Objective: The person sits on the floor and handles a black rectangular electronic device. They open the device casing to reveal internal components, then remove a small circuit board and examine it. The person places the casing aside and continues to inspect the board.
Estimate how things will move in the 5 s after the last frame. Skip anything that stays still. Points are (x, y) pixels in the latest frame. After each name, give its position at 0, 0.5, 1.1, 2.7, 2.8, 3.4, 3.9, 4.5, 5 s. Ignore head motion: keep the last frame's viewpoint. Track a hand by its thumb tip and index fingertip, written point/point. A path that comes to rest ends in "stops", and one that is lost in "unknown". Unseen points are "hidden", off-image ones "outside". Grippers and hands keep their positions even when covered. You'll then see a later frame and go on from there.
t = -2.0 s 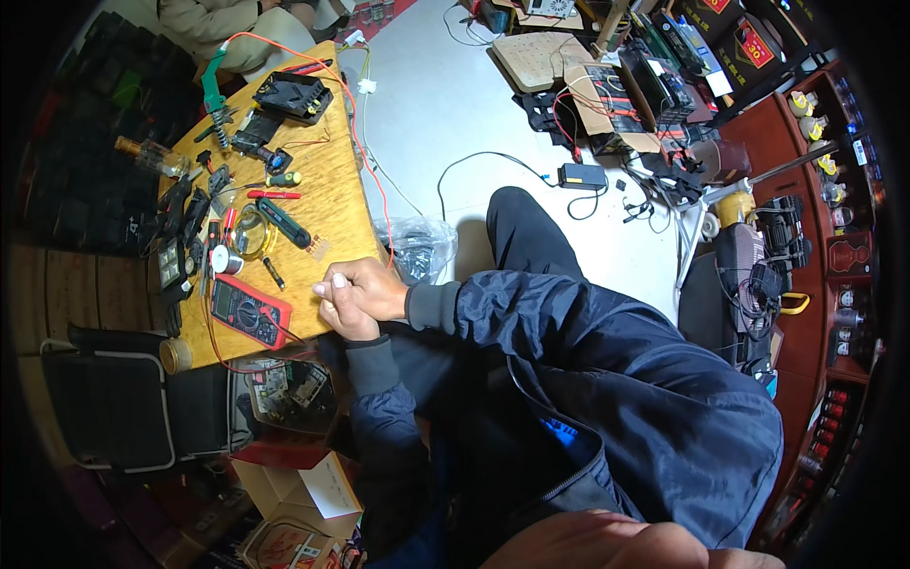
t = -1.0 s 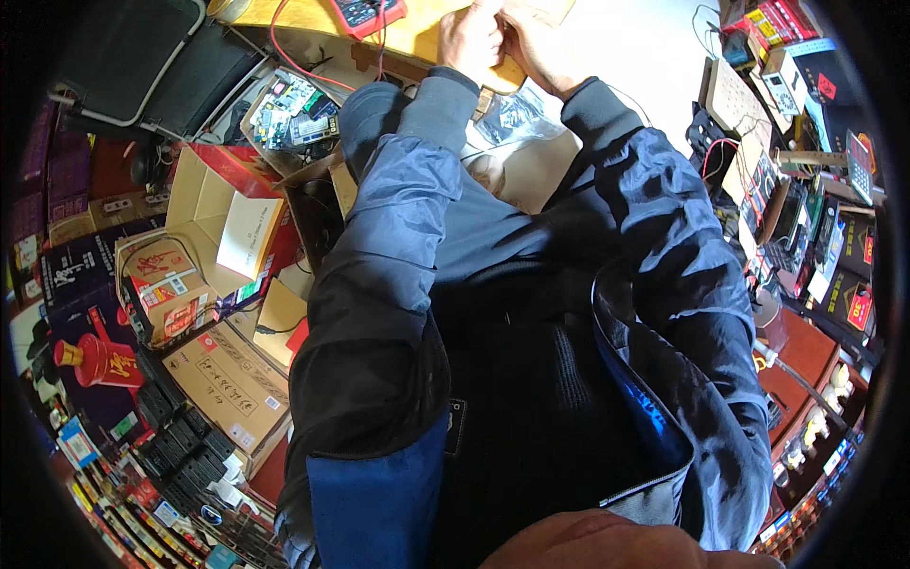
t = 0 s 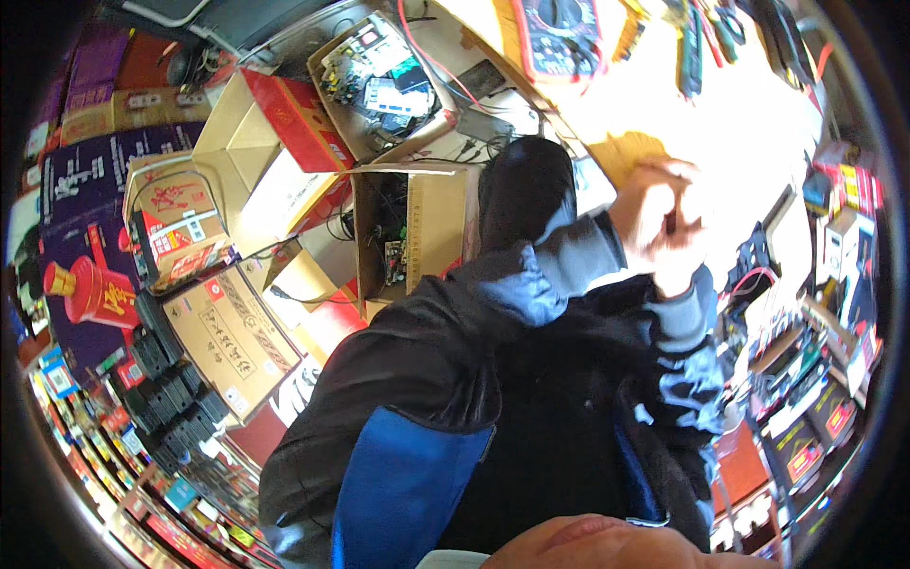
left hand: (714, 233)/(683, 222) (717, 222)/(688, 215) (634, 326)/(615, 323) (336, 257)/(355, 252) (330, 252)/(353, 243) (356, 268)/(344, 245) (349, 197)/(355, 175) (442, 282)/(450, 261) (421, 277)/(441, 262)
right hand: (637, 181)/(653, 169) (684, 192)/(676, 178) (708, 170)/(680, 163) (691, 161)/(681, 163) (692, 160)/(683, 160) (681, 162)/(675, 165) (670, 174)/(665, 168) (639, 200)/(636, 197) (444, 231)/(442, 227)

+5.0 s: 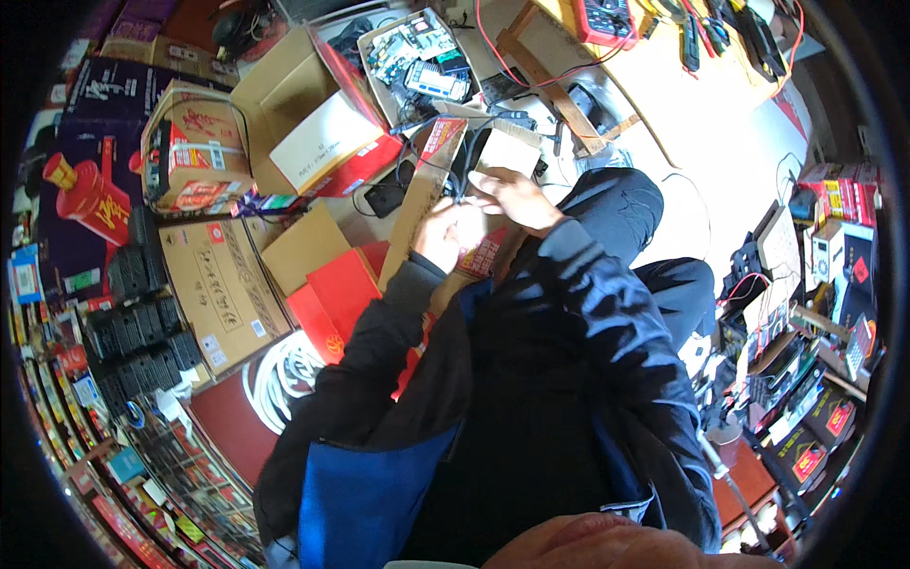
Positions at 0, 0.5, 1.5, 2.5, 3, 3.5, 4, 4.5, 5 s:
black rectangular charger with cables: hidden hidden hidden (457, 252) (493, 266) (508, 263) (410, 263) (360, 287) (324, 271)
open cardboard box of electronic parts: (464, 185) (455, 172) (460, 189) (465, 209) stops
left hand: (450, 227)/(474, 212) (463, 169)/(473, 146) (474, 207)/(489, 205) (500, 317)/(512, 310) (563, 354)/(565, 354) (501, 244)/(503, 246) (375, 249)/(412, 228) (264, 299)/(390, 222) (307, 299)/(404, 160)
right hand: (484, 176)/(479, 178) (517, 199)/(502, 185) (794, 211)/(779, 177) (812, 313)/(800, 314) (540, 300)/(552, 292) (542, 296)/(543, 285) (542, 345)/(538, 321) (574, 370)/(574, 337) (606, 381)/(613, 345)

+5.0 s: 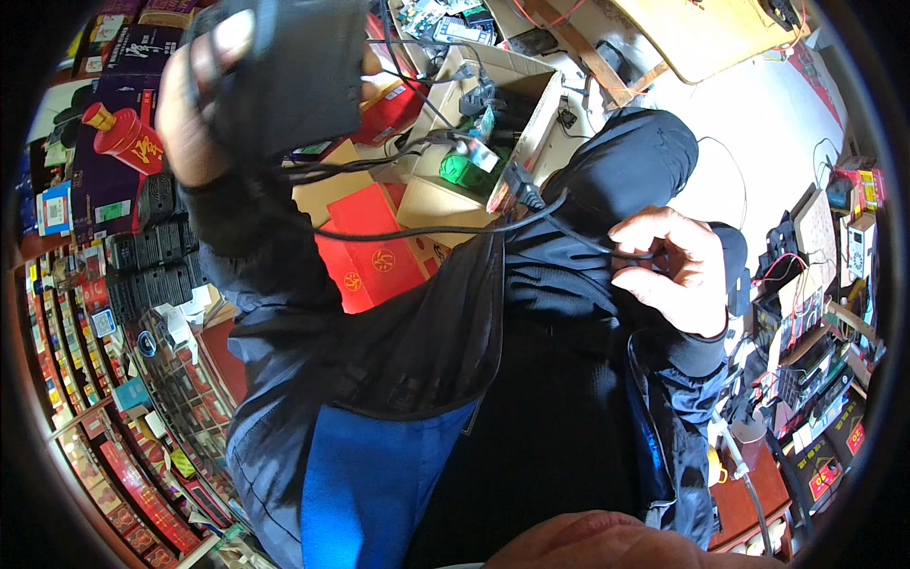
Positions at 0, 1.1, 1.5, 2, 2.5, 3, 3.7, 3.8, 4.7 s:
black rectangular charger with cables: (291, 74) (447, 106) (275, 104) (683, 39) hidden hidden (833, 237) (826, 241) (823, 281)
left hand: (260, 51)/(379, 18) (455, 88)/(468, 75) (217, 100)/(306, 62) unknown
right hand: (615, 282)/(621, 238) (508, 133)/(523, 104) (545, 93)/(541, 61) (582, 2)/outside (806, 65)/(777, 24) unknown

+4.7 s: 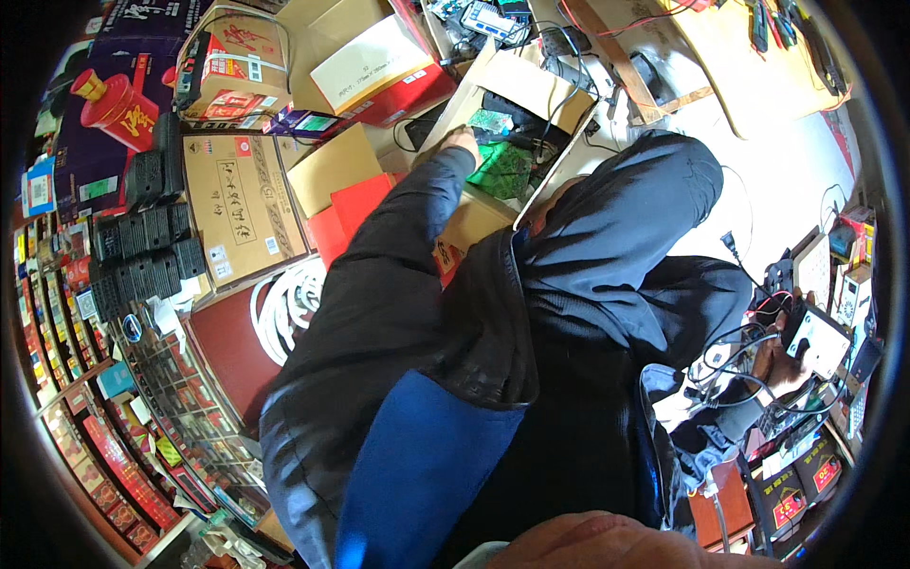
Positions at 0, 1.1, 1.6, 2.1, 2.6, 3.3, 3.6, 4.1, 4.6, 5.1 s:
black rectangular charger with cables: (816, 341) (823, 330) (823, 332) (818, 341) (835, 340) (850, 330) (843, 348) (836, 338) (838, 328) (840, 323)
black glue gun with cord: (491, 125) (340, 167) (315, 156) (303, 145) (299, 217) (338, 243) (338, 243) (335, 242) (329, 237) (357, 236)
left hand: (475, 151)/(467, 138) (347, 204)/(353, 210) (308, 186)/(300, 174) (281, 166)/(269, 154) (314, 236)/(309, 240) (416, 199)/(411, 188) (523, 181)/(510, 168) (167, 238)/(182, 236) (138, 261)/(147, 247) (361, 244)/(346, 232)
right hand: (806, 351)/(808, 297) (803, 339)/(796, 293) (805, 338)/(796, 289) (802, 360)/(793, 306) (817, 352)/(812, 294) (833, 342)/(823, 286) (825, 367)/(816, 307) (821, 348)/(809, 297) (824, 347)/(817, 285) (821, 325)/(810, 290)

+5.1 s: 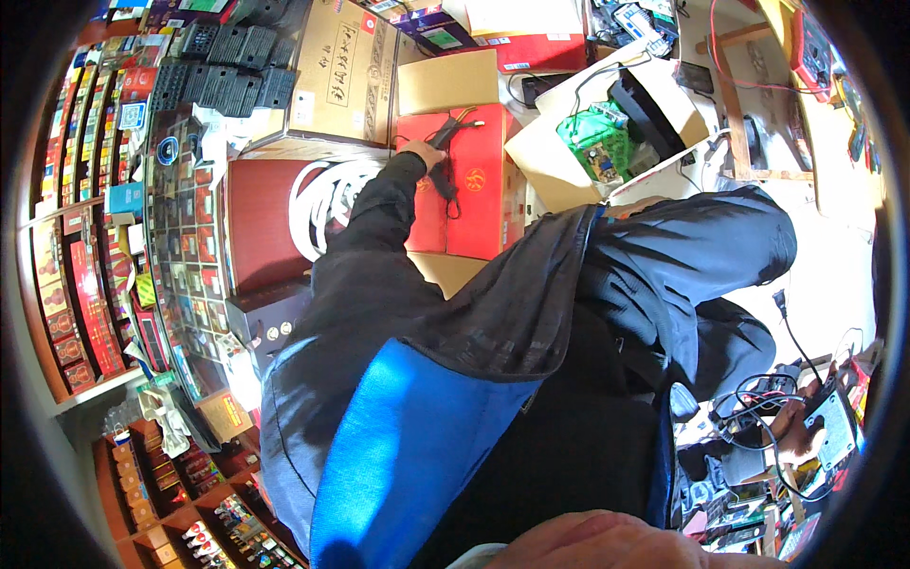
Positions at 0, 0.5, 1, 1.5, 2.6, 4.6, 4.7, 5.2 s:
black rectangular charger with cables: (833, 427) (846, 391) (836, 371) (834, 346) (797, 359) stops
left hand: (442, 162)/(429, 146) (705, 121)/(716, 90) (813, 398)/(840, 368) (832, 347)/(841, 338) (791, 356)/(813, 335) (792, 369)/(813, 344) (793, 367)/(814, 336) (798, 370)/(820, 334)
right hand: (819, 420)/(820, 385) (832, 392)/(831, 368) (827, 394)/(823, 364) (810, 421)/(807, 405) (790, 382)/(819, 372) (779, 382)/(794, 370) stops

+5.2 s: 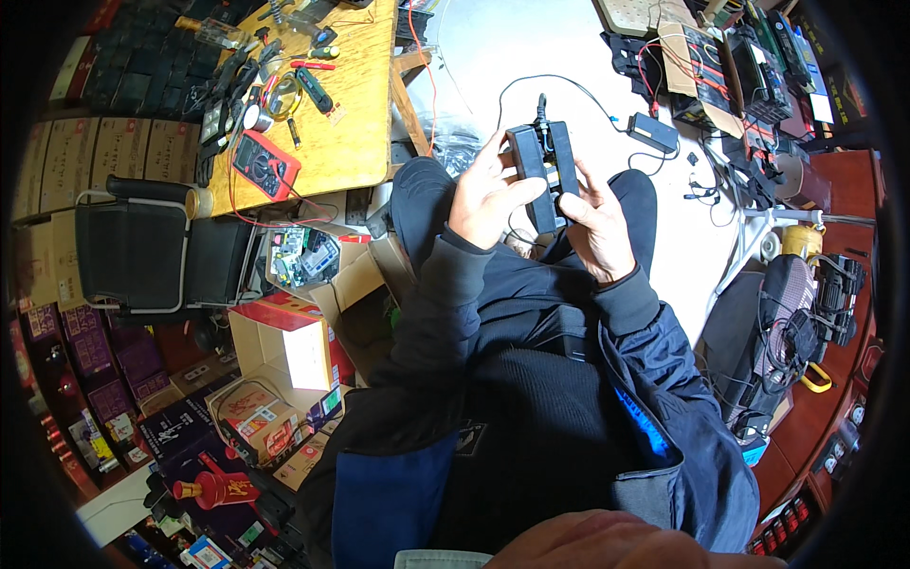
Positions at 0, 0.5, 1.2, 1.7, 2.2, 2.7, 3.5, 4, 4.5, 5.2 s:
black rectangular charger with cables: (543, 175) (546, 172) (543, 178) (564, 195) (565, 201) (566, 203) (567, 203) (566, 203) (565, 206) (539, 190)
left hand: (539, 185)/(509, 127) (540, 181)/(515, 127) (508, 152)/(544, 145) (557, 191)/(553, 158) (560, 204)/(552, 162) (561, 208)/(553, 164) (561, 195)/(554, 157) (561, 193)/(550, 157) (558, 188)/(553, 160) (523, 155)/(539, 154)
right hand: (564, 199)/(564, 153) (565, 197)/(564, 152) (585, 177)/(570, 165) (572, 201)/(571, 151) (577, 196)/(579, 164) (578, 194)/(583, 165) (579, 196)/(586, 167) (578, 194)/(586, 170) (579, 197)/(585, 170) (552, 229)/(561, 179)

